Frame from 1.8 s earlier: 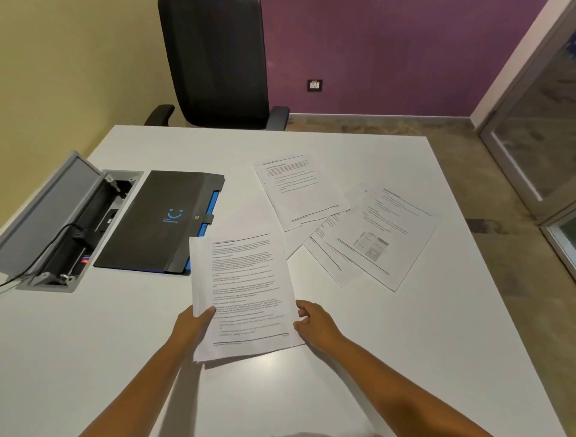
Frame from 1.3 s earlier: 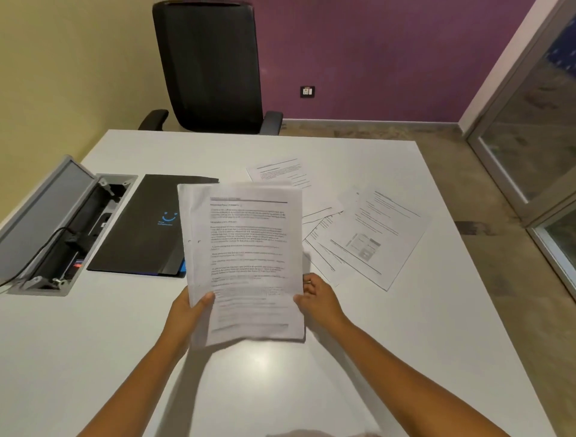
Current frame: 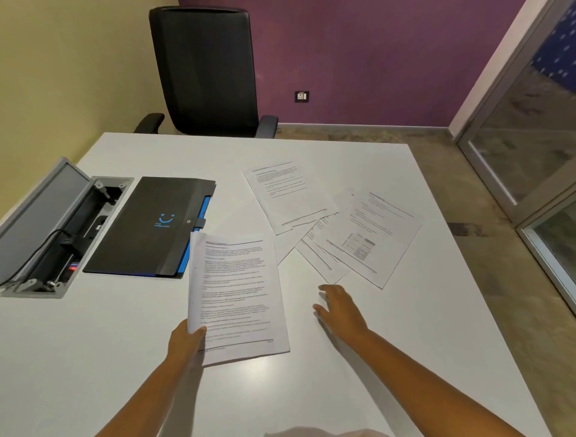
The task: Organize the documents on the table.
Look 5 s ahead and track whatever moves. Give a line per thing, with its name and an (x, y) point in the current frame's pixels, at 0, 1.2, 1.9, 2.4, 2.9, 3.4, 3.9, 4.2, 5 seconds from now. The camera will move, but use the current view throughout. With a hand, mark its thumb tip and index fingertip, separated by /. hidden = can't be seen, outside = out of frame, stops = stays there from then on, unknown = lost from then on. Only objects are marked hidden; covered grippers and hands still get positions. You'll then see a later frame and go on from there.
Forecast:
printed sheets with table diagram: (367, 234) (375, 267) (364, 269) (328, 292) (324, 299) (307, 297) (306, 260) (312, 253) (322, 267)
left hand: (205, 328)/(198, 323) (220, 304)/(208, 290) (225, 309)/(217, 296) (264, 298)/(267, 312) (269, 330)/(264, 313) (276, 321)/(274, 319) (273, 295)/(275, 286) (278, 288)/(276, 272) (290, 280)/(291, 266)
right hand: (314, 304)/(318, 287) (339, 314)/(362, 277) (360, 313)/(364, 295) (353, 342)/(342, 324) (344, 340)/(336, 324) (296, 358)/(299, 325) (354, 289)/(369, 272) (359, 273)/(361, 258) (347, 289)/(355, 280)

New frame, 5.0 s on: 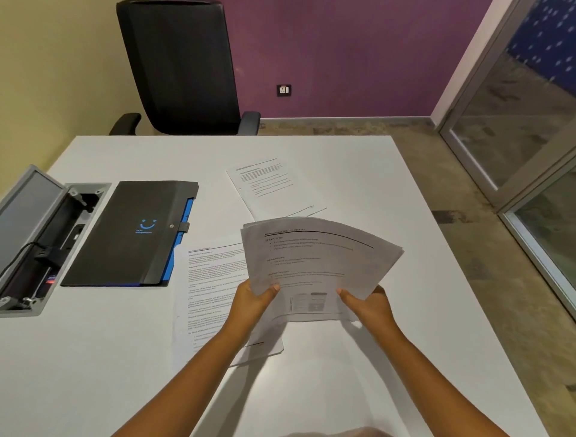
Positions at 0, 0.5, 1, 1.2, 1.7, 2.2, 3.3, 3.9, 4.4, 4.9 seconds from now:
printed sheets with table diagram: (311, 268) (309, 261) (236, 303) (231, 307) (232, 302) (250, 257) (282, 260) (370, 280) (375, 289) (378, 289)
mostly blank paper sheet: (230, 227) (230, 227) (230, 227) (230, 227) (230, 227) (230, 227) (230, 227) (230, 227) (230, 227) (254, 258)
left hand: (279, 283)/(279, 268) (268, 286)/(265, 272) (196, 314)/(189, 311) (184, 323)/(174, 342) (207, 327)/(206, 321) (221, 298)/(215, 281) (255, 298)/(258, 285) (247, 309)/(255, 301) (254, 300)/(254, 281) (273, 331)/(277, 307)
right hand: (337, 288)/(344, 278) (343, 295)/(347, 279) (282, 308)/(283, 290) (275, 321)/(284, 300) (280, 319)/(292, 297) (294, 282)/(292, 263) (308, 305)/(307, 293) (401, 321)/(408, 304) (410, 314)/(432, 300) (351, 313)/(349, 293)

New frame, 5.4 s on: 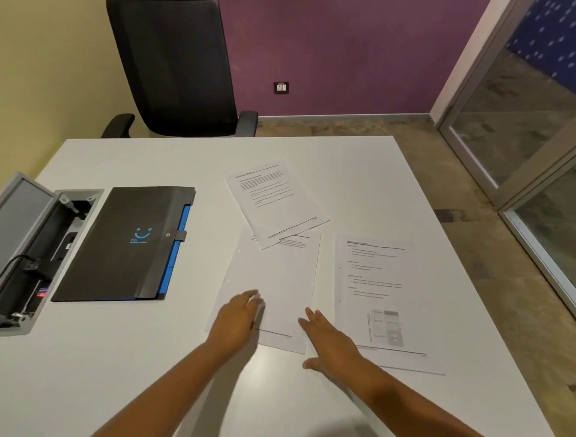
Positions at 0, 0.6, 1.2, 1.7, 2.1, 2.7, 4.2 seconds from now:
mostly blank paper sheet: (268, 288) (272, 266) (272, 266) (272, 266) (272, 266) (290, 256) hidden
printed sheets with short paragraph: (275, 203) (279, 184) (279, 225) (272, 274) (263, 289) (260, 297) (275, 293)
left hand: (252, 314)/(261, 296) (249, 263)/(261, 247) (264, 304)/(270, 295) (238, 341)/(267, 331) (226, 324)/(243, 328) (232, 295)/(220, 301) (244, 263)/(240, 246)
right hand: (301, 360)/(299, 312) (296, 378)/(294, 323) (300, 360)/(297, 308) (305, 322)/(304, 300) (306, 330)/(284, 303) (293, 352)/(274, 330) (304, 265)/(311, 245)

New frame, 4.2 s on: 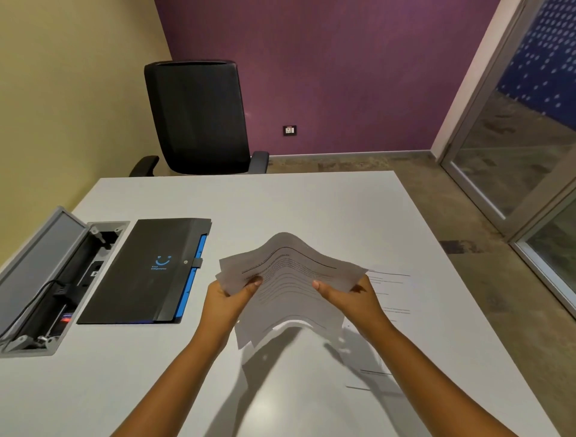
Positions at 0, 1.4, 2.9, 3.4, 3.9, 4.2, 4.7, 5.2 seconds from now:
printed sheets with short paragraph: (288, 284) (348, 300) (362, 322) (323, 328) (302, 270) (299, 307) (301, 313) (300, 308)
left hand: (259, 280)/(256, 265) (300, 335)/(296, 308) (328, 356)/(328, 350) (279, 371)/(283, 355) (268, 336)/(264, 316) (275, 301)/(263, 280) (238, 274)/(259, 266) (266, 293)/(270, 275)
right hand: (312, 283)/(318, 265) (385, 341)/(386, 330) (382, 356)/(412, 356) (364, 347)/(386, 344) (348, 309)/(351, 291) (331, 305)/(332, 287) (344, 286)/(339, 268) (343, 279)/(335, 272)

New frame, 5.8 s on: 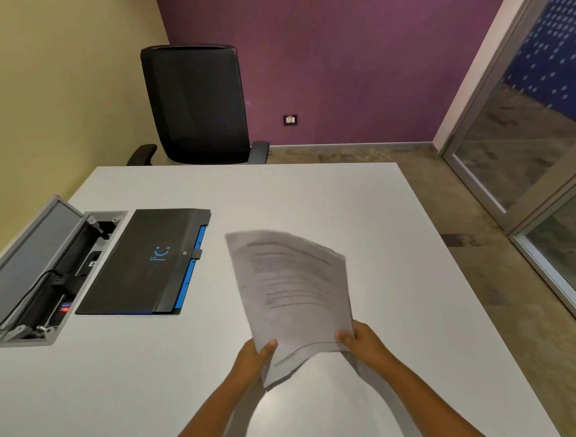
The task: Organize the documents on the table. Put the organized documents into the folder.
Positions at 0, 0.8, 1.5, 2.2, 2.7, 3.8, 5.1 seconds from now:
black folder with blue smiley: (147, 260) (147, 260) (147, 260) (147, 260) (147, 260) (253, 311) (255, 306)
printed sheets with short paragraph: (293, 299) (326, 305) (361, 303) stops
left hand: (275, 342)/(274, 336) (261, 343)/(261, 332) (257, 352)/(249, 317) (184, 315)/(176, 297) (217, 306)/(211, 282) (291, 359)/(292, 330) (269, 321)/(262, 342)
right hand: (338, 333)/(334, 325) (377, 347)/(374, 335) (404, 337)/(421, 324) (360, 341)/(373, 311) (360, 342)/(373, 311) (290, 337)/(285, 331) (386, 327)/(398, 310)

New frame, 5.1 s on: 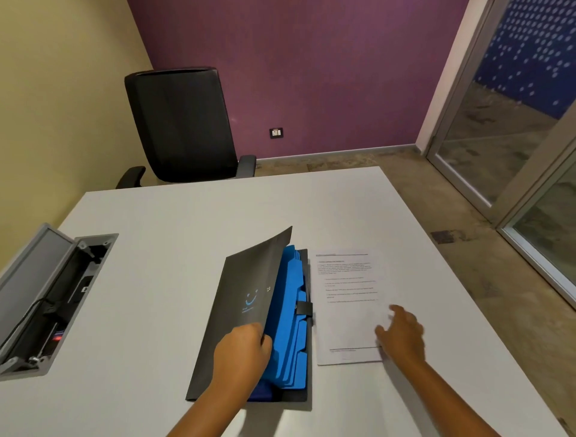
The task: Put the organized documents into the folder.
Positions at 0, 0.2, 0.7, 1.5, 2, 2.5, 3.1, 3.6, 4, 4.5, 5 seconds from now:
black folder with blue smiley: (249, 317) (250, 320) (249, 320) (234, 314) (233, 308) (255, 317) (271, 328) (280, 336) (278, 344) stops
printed sheets with short paragraph: (351, 305) (351, 305) (353, 302) (355, 280) (321, 297) (305, 303) (306, 300) hidden hidden hidden hidden
left hand: (262, 329)/(256, 350) (267, 331)/(262, 352) (265, 331)/(261, 352) (253, 322)/(251, 340) (256, 316)/(253, 333) (286, 321)/(284, 335) (299, 358)/(295, 356) (315, 350)/(313, 355) (249, 350)/(245, 344) (261, 388)/(224, 347) (264, 386)/(227, 347)
right hand: (379, 326)/(389, 308) (383, 347)/(412, 338) (385, 347)/(410, 346) (396, 332)/(396, 323) (377, 345)/(371, 333) (316, 344)/(314, 322) (291, 366)/(290, 373) (299, 327)/(294, 336) (333, 338)/(334, 317) (323, 331)/(321, 320) (328, 330)/(328, 313)

